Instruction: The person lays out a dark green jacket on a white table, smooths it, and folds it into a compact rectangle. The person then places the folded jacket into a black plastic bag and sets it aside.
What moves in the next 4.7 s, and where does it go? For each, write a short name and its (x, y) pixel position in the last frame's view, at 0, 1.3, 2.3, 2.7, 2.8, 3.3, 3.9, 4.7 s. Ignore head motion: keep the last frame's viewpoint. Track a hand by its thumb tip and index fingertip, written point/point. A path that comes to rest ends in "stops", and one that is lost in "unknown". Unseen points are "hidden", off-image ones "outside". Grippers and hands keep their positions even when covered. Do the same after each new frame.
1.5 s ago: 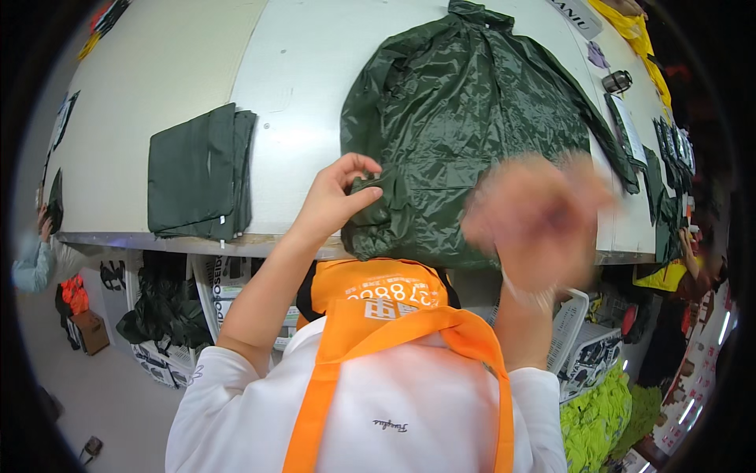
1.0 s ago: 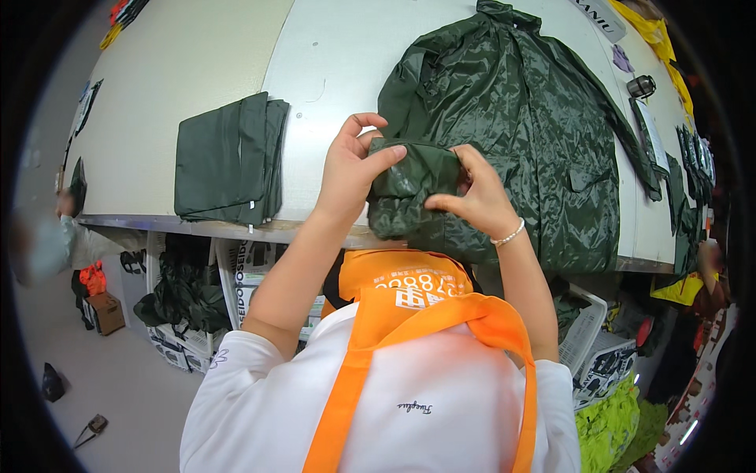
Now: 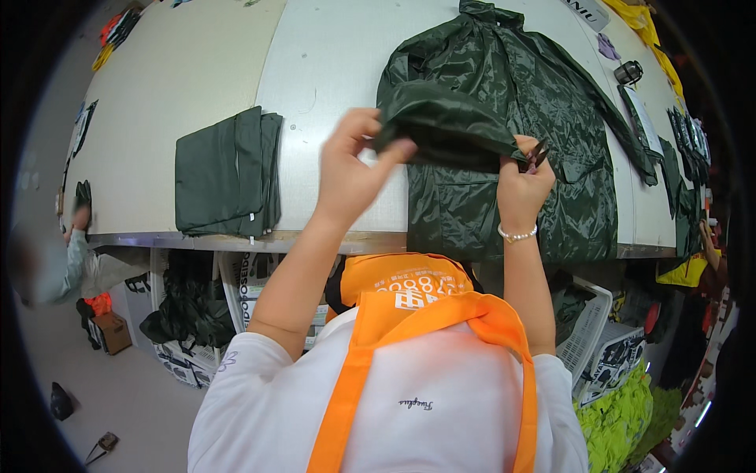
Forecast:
dark green jacket: (508, 128) (496, 132) (503, 143) stops
pink thread snips: (535, 156) (487, 202) (515, 199) (569, 231) (573, 221) (588, 150) (588, 150) (600, 155)
left hand: (404, 148)/(391, 144) (400, 185)/(396, 183) (276, 212)/(263, 182) (540, 223)/(536, 193) (538, 225)/(535, 196) (551, 209)/(545, 197) (550, 165)/(544, 141) (538, 162)/(541, 149)
right hand: (498, 144)/(509, 147) (477, 208)/(481, 200) (514, 203)/(513, 190) (574, 233)/(572, 224) (582, 221)/(579, 212) (580, 154)/(585, 159) (582, 157)/(586, 162) (592, 157)/(588, 161)

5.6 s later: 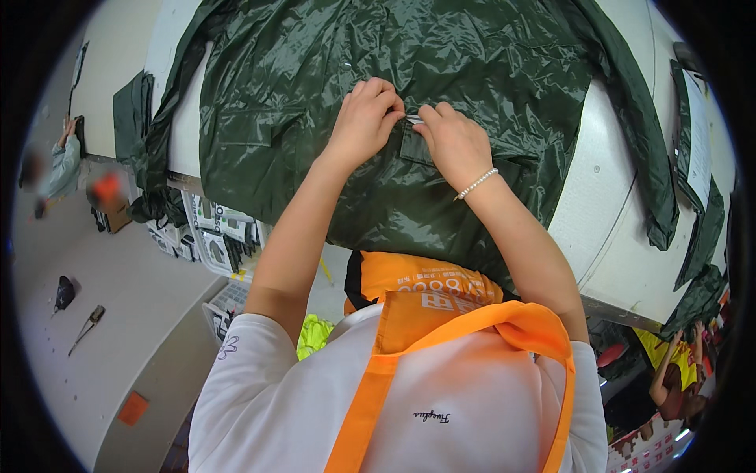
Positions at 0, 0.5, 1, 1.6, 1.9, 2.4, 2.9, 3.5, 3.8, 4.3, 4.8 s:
dark green jacket: (390, 73) (416, 79) (410, 86) (415, 104) (422, 109) (424, 107) (424, 108) (416, 106) (411, 106) stops
pink thread snips: (416, 119) (466, 191) (520, 294) (557, 305) (571, 318) (578, 304) (577, 318) (560, 311) (587, 306) (548, 322) (548, 316)
left hand: (398, 115)/(396, 110) (307, 248)/(289, 255) (516, 222)/(516, 185) (490, 275)/(508, 215) (526, 297)/(541, 286) (536, 309)/(541, 289) (527, 316)/(566, 275) (524, 302)/(533, 290) (531, 287)/(531, 278) (539, 290)/(540, 278) (537, 279)/(536, 269)
right hand: (418, 130)/(427, 121) (656, 231)/(661, 248) (546, 280)/(548, 275) (525, 296)/(540, 282) (538, 310)/(557, 298) (565, 297)/(565, 289) (556, 312)/(567, 305) (548, 303)/(554, 299) (563, 311)/(575, 298) (538, 324)/(548, 313) (539, 318)/(548, 309)

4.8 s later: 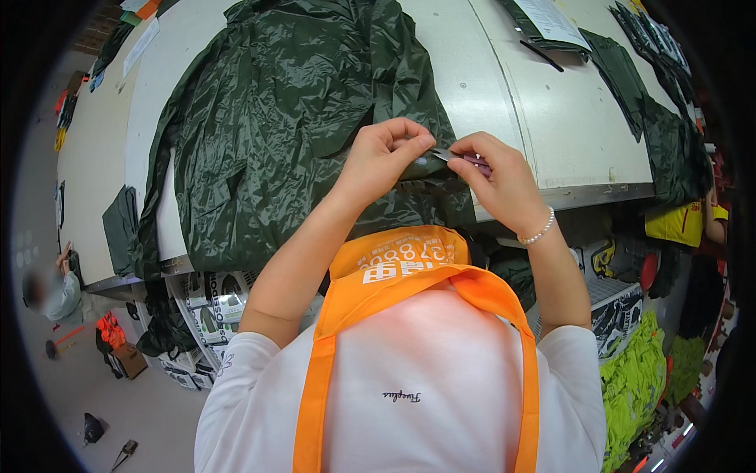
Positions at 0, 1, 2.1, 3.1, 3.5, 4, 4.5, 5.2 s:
dark green jacket: (301, 118) (298, 117) (302, 117) (298, 114) (307, 114) (307, 113) (310, 111) (285, 114)
pink thread snips: (462, 160) (472, 145) (465, 154) (468, 175) (530, 144) (527, 177) (485, 158) hidden
left hand: (426, 141)/(426, 142) (421, 165)/(425, 151) (433, 156)/(433, 155) (377, 86)/(366, 86) (429, 143)/(412, 143) (423, 138)/(426, 131) (439, 153)/(440, 147) (284, 231)/(262, 206)
right hand: (453, 164)/(458, 157) (450, 159)/(448, 143) (458, 158)/(466, 149) (454, 163)/(463, 162) (501, 140)/(511, 130) (509, 169)/(518, 157) (477, 162)/(484, 154) (412, 229)/(408, 203)

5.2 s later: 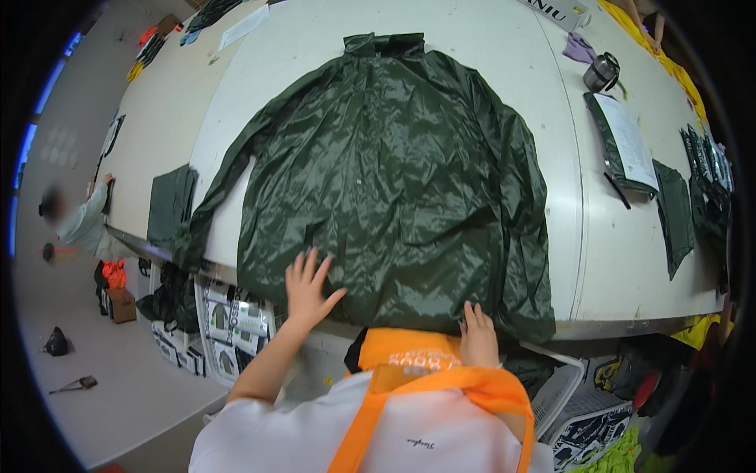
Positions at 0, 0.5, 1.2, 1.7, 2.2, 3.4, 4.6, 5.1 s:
dark green jacket: (378, 183) (382, 164) (376, 196) (376, 188) (360, 189) (400, 162) (387, 156) (415, 360)
pink thread snips: hidden hidden (383, 284) (392, 275) (364, 267) (433, 276) (627, 227) (627, 227)
left hand: (345, 295)/(331, 265) (361, 143)/(343, 116) (354, 218)/(348, 185) (352, 268)/(355, 259) (342, 256)/(339, 252) (340, 289)/(340, 289) (447, 174)/(431, 175) outside
right hand: (460, 329)/(465, 305) (492, 171)/(491, 150) (392, 282)/(386, 268) (380, 275)/(387, 272) (360, 266)/(370, 262) (434, 278)/(444, 270) (475, 205)/(466, 195) (455, 234)/(450, 226)

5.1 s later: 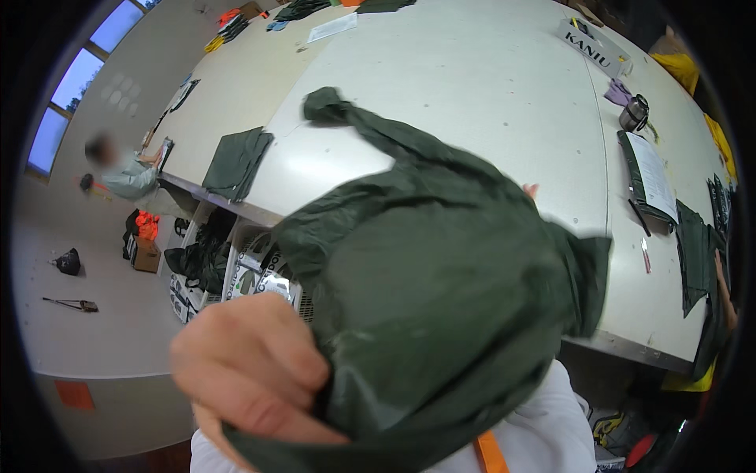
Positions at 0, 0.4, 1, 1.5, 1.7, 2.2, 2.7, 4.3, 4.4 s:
dark green jacket: (437, 296) (450, 431) (364, 307) (356, 187) (361, 184) (370, 167) (367, 176) (421, 161) (432, 162)
left hand: outside/(320, 441) (229, 467)/(256, 461) (227, 327)/(220, 314) (297, 230)/(271, 205) (285, 197)/(265, 181) (300, 158)/(289, 139) (303, 134)/(289, 120) (328, 238)/(319, 212) (331, 240)/(324, 214)
right hand: (483, 220)/(479, 215) (564, 356)/(566, 340) (664, 67)/(663, 44) (382, 147)/(379, 125) (448, 174)/(455, 149) (445, 123)/(448, 100) (484, 127)/(503, 115) (587, 258)/(604, 257) (596, 269)/(612, 273)

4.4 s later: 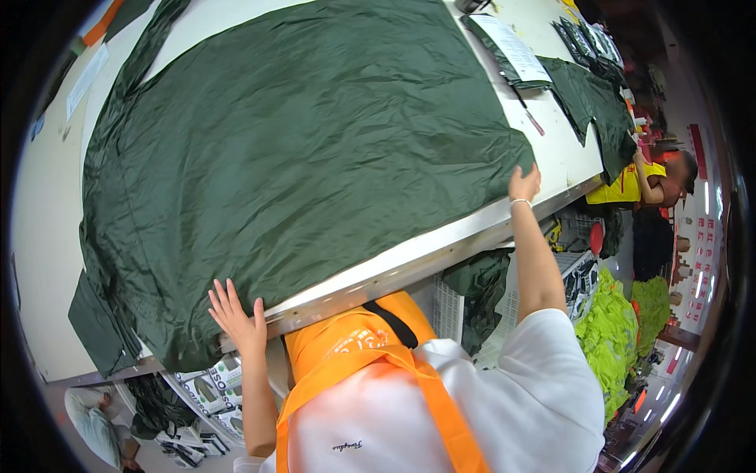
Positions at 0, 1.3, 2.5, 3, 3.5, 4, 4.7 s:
dark green jacket: (295, 148) (361, 120) (430, 84) (418, 84) (418, 78) (456, 62) (415, 124)
pink thread snips: (534, 121) (534, 121) (524, 125) (491, 86) (481, 83) (521, 120) (544, 143)
left hand: (251, 305)/(224, 286) (507, 128)/(505, 119) (466, 121)/(487, 98) (476, 81)/(472, 76) (472, 79)/(470, 78) (521, 130)/(520, 125) (352, 171)/(335, 137)
right hand: (512, 163)/(527, 159) (482, 142)/(489, 143) (526, 129)/(529, 122) (490, 92)/(496, 87) (482, 89)/(486, 87) (518, 119)/(520, 115) (526, 176)/(522, 178)

